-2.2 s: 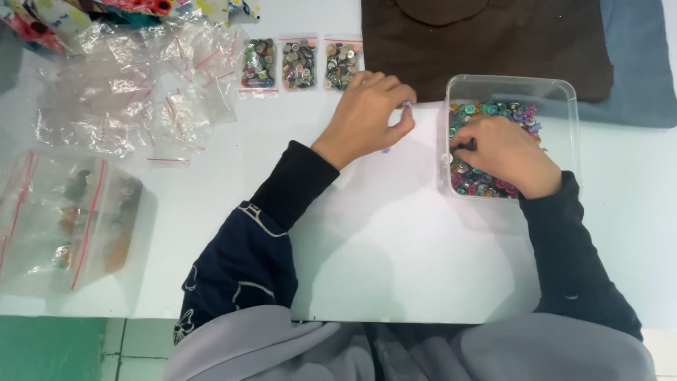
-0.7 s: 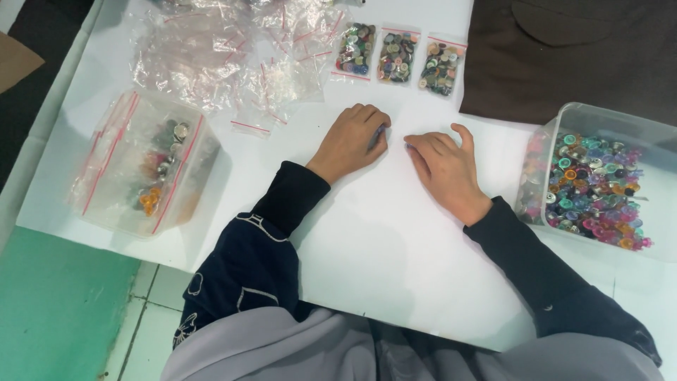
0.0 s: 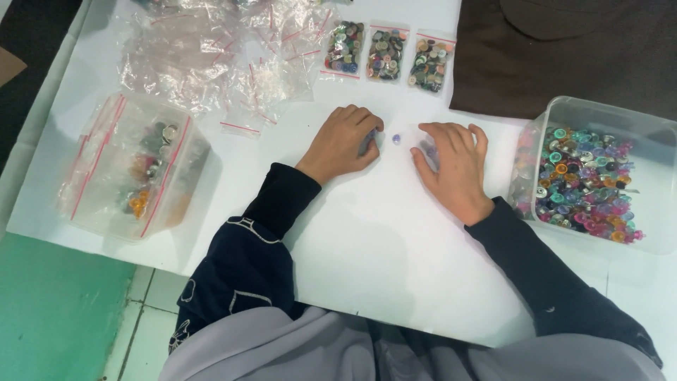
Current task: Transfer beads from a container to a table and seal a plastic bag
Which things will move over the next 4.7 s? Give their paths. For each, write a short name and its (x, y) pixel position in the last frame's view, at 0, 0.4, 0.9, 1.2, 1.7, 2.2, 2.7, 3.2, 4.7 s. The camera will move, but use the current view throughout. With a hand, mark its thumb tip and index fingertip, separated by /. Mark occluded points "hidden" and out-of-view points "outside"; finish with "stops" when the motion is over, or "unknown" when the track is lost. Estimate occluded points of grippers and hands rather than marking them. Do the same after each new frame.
left hand: (374, 140)/(379, 131) (374, 139)/(377, 130) (403, 147)/(399, 132) (400, 146)/(398, 132) (401, 147)/(397, 132) (566, 173)/(571, 164) (548, 161)/(550, 160) (550, 152)/(562, 151) (588, 160)/(593, 157)
right hand: (414, 150)/(421, 128) (431, 152)/(436, 144) (443, 153)/(447, 133) (463, 158)/(457, 140) (445, 162)/(449, 141) (585, 207)/(604, 174) (534, 193)/(556, 148) (563, 170)/(560, 154) (588, 164)/(581, 190)

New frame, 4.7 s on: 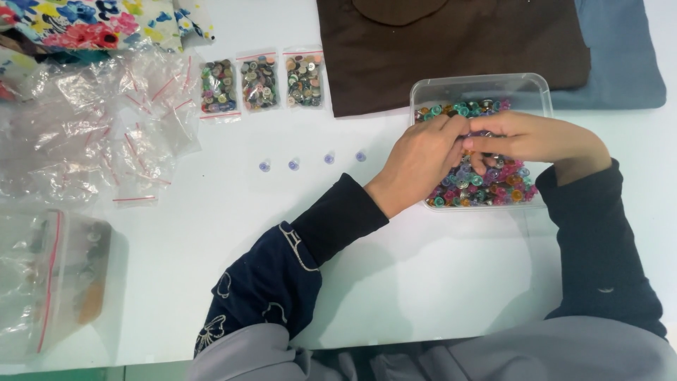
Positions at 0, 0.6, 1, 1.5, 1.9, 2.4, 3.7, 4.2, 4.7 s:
purple button bead: hidden hidden hidden hidden (367, 222) (364, 183) (365, 172) stops
left hand: (460, 141)/(463, 137) (463, 146)/(457, 134) (454, 147)/(463, 138) (454, 152)/(462, 141) (328, 188)/(332, 178) (323, 189)/(326, 179) (322, 180)/(325, 167) (330, 185)/(325, 172) (441, 164)/(438, 166)
right hand: (464, 144)/(471, 168) (465, 119)/(439, 121) (469, 109)/(492, 133) (477, 117)/(468, 127) (359, 231)/(353, 220) (359, 189)/(354, 183) (354, 199)/(356, 187) (355, 203)/(357, 189) (478, 159)/(473, 153)

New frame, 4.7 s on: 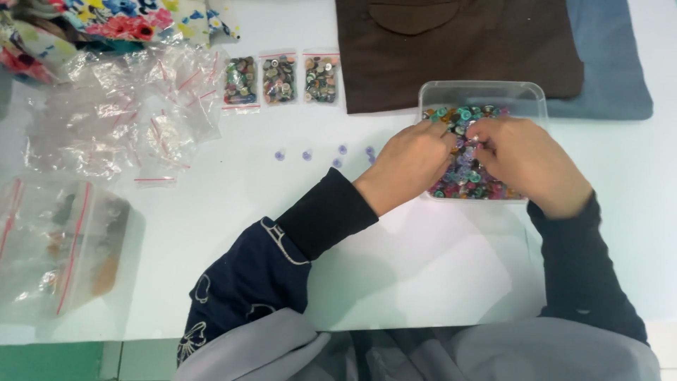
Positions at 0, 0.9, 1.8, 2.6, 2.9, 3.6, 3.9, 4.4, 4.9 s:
purple button bead: hidden hidden hidden (356, 204) (326, 185) (307, 165) (307, 160) stops
left hand: (444, 153)/(441, 155) (446, 151)/(456, 139) (462, 135)/(460, 128) (298, 167)/(295, 158) (289, 175)/(289, 168) (275, 169)/(277, 163) (279, 168)/(283, 161) stops
right hand: (478, 150)/(474, 145) (461, 147)/(470, 148) (463, 103)/(471, 125) (347, 207)/(340, 202) (320, 189)/(320, 182) (299, 174)/(297, 159) (302, 168)/(299, 162) stops

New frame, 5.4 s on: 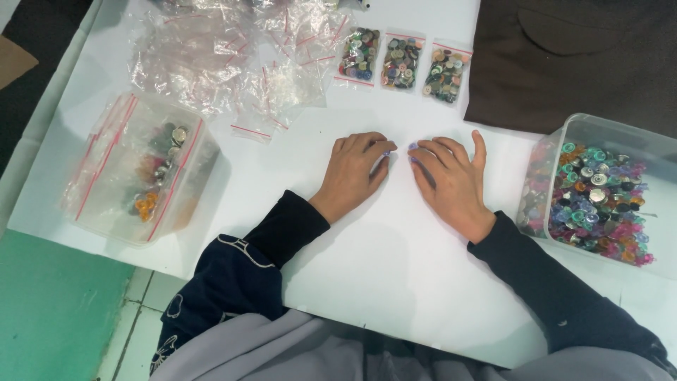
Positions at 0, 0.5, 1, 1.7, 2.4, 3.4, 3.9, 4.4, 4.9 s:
purple button bead: hidden hidden hidden hidden hidden (638, 205) (394, 151) (351, 138) (351, 135)
purple button bead: hidden hidden hidden hidden hidden outside (511, 168) (373, 147) (355, 131)
left hand: (385, 159)/(393, 148) (446, 169)/(458, 150) (587, 223)/(579, 204) (565, 200)/(569, 200) (581, 189)/(602, 183) (632, 216)/(627, 198) (397, 157)/(395, 143) (354, 145)/(351, 129) (355, 143)/(350, 121)
right hand: (413, 163)/(412, 152) (473, 191)/(462, 176) (588, 241)/(597, 189) (597, 212)/(594, 189) (593, 209)/(610, 196) (660, 193)/(665, 184) (433, 253)/(432, 247) (375, 148)/(371, 141) (363, 134)/(355, 118)

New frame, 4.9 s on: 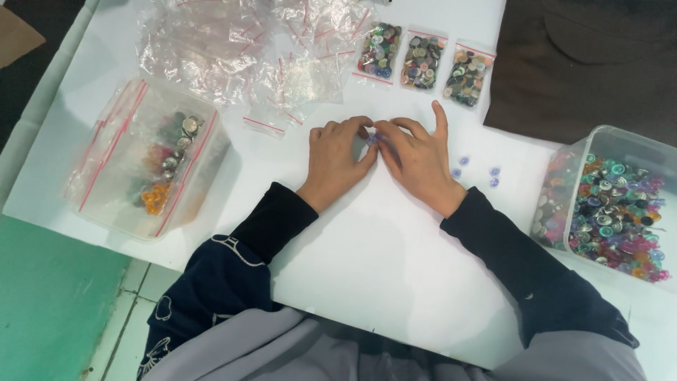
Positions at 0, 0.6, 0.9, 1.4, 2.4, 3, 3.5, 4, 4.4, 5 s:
small clear zip bag with red strip: hidden hidden hidden (308, 94) (343, 123) (409, 161) (389, 166) (392, 169) (391, 172) (386, 171)
left hand: (373, 147)/(369, 124) (372, 152)/(368, 120) (320, 138)/(323, 107) (298, 131)/(296, 115) (336, 144)/(320, 89) (401, 150)/(404, 149) (389, 135)/(414, 152) (395, 143)/(415, 153) (399, 140)/(418, 160) (391, 143)/(408, 153)
right hand: (382, 139)/(376, 122) (378, 150)/(378, 139) (358, 159)/(350, 145) (308, 139)/(296, 107) (374, 138)/(365, 137) (432, 164)/(440, 150) (422, 158)/(426, 152) (423, 157)/(426, 156) (420, 159)/(420, 157) (412, 166)/(410, 166)

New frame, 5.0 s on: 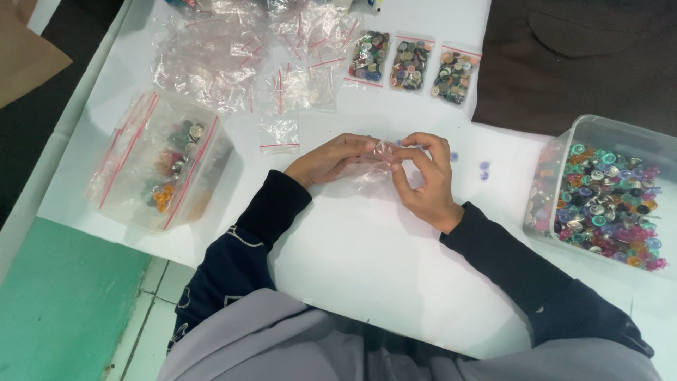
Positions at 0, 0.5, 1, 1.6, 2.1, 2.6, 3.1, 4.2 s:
small clear zip bag with red strip: (372, 166) (371, 160) (455, 169) (451, 190) (409, 176) (388, 173) (386, 179) (377, 182)
left hand: (376, 140)/(395, 150) (357, 129)/(385, 132) (357, 138)/(385, 135) (369, 145)/(399, 151) (363, 137)/(398, 145) (381, 140)/(411, 162) (382, 141)/(408, 157) (381, 140)/(400, 158)
right hand: (395, 161)/(394, 161) (406, 162)/(402, 148) (381, 176)/(374, 175) (426, 230)/(430, 217) (424, 184)/(405, 168) (405, 162)/(395, 142) (402, 168)/(402, 152) (401, 157)/(391, 160)

